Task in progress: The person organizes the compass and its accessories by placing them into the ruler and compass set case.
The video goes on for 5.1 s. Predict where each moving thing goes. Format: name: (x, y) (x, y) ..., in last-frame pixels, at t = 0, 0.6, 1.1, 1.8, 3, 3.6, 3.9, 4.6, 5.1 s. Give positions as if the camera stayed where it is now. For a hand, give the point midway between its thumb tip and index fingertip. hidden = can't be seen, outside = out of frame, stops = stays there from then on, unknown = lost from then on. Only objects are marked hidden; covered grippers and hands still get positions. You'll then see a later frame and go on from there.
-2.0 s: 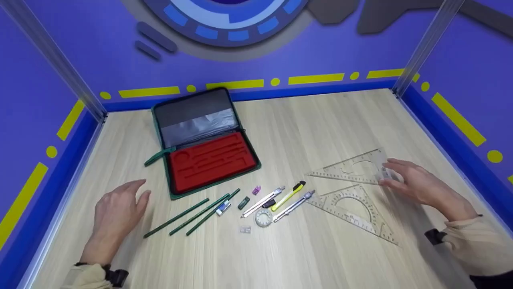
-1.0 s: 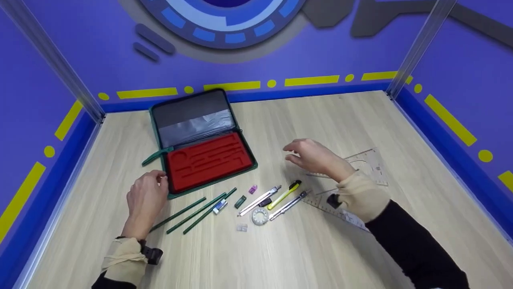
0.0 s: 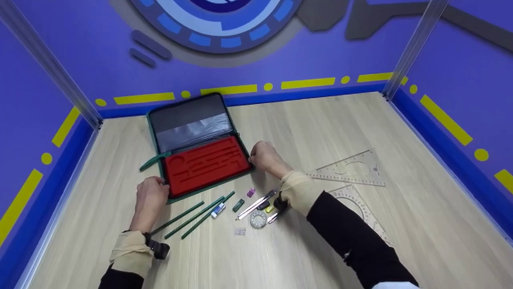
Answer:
green compass set case with red insert: (200, 147) (199, 146) (205, 146) (224, 143) (247, 141) stops
left hand: (169, 187) (169, 189) (174, 186) (190, 181) (209, 175) stops
right hand: (255, 164) (257, 164) (261, 164) (278, 168) (296, 173) (297, 173) (297, 172) (296, 170) (295, 168)

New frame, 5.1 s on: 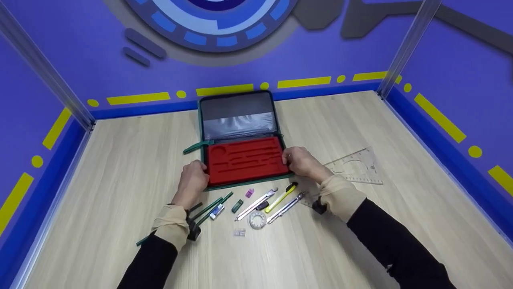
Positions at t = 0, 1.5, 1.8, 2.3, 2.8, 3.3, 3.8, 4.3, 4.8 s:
green pencil: (193, 209) (193, 209) (193, 209) (193, 209) (177, 223) (168, 219) (179, 193) (220, 173) (242, 169)
left hand: (207, 175) (184, 209) (175, 219) (174, 223) (174, 225) (172, 221) (190, 193) (223, 177) (243, 170)

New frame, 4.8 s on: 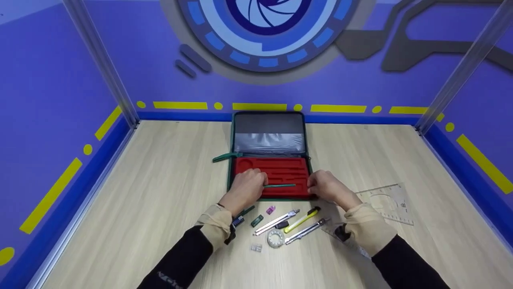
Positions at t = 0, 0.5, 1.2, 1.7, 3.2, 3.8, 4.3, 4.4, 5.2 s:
green pencil: (242, 213) (242, 213) (242, 213) (242, 213) (242, 213) (242, 213) (242, 213) (242, 213) (214, 227)
left hand: (266, 187) (269, 187) (272, 187) (270, 187) (254, 188) (234, 209) (210, 224) (209, 225) (208, 229)

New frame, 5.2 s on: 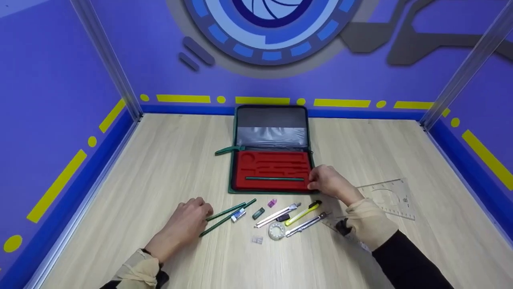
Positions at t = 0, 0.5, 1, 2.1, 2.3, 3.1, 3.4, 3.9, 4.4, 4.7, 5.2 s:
green pencil: (215, 216) (214, 214) (204, 209) (242, 189) (248, 186) (270, 183) (276, 181) (275, 177) (275, 178) stops
left hand: (210, 221) (208, 218) (196, 215) (231, 192) (237, 189) (262, 183) (269, 181) (268, 177) (270, 180) (269, 183) (268, 183)

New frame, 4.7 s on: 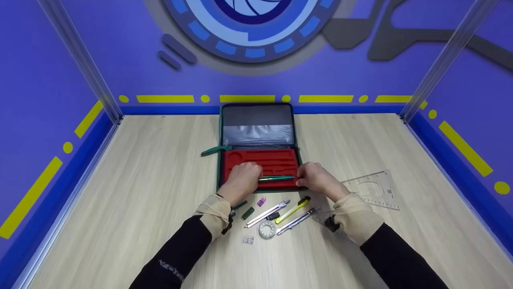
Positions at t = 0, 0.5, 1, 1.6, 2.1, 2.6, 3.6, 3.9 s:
left hand: (257, 181) (256, 182) (255, 180) (256, 179) (252, 179) (249, 173) (212, 207) (210, 219)

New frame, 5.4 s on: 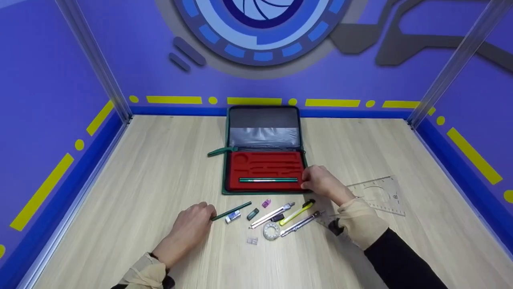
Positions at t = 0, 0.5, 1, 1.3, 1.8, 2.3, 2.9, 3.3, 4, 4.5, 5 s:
green pencil: (222, 215) (219, 213) (218, 207) (223, 197) (242, 186) (264, 182) (267, 180) (269, 181) stops
left hand: (214, 221) (209, 219) (207, 214) (211, 204) (229, 191) (250, 185) (257, 182) stops

